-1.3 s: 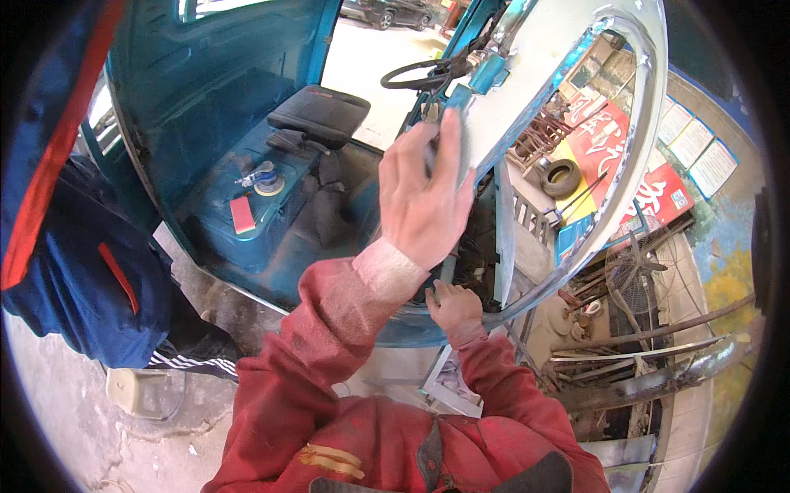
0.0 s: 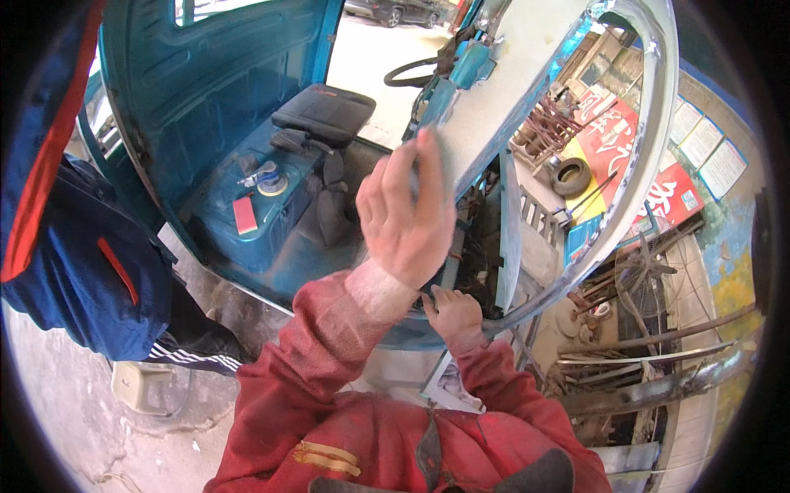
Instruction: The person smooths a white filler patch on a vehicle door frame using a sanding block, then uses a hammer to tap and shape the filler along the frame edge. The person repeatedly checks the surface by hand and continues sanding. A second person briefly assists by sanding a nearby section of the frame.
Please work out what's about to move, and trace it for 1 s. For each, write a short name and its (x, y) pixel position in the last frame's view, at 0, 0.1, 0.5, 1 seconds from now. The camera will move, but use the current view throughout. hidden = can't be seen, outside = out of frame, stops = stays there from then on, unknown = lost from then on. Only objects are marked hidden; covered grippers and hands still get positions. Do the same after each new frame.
gray-green sanding block: (433, 164) (430, 173) (430, 163) (444, 133)

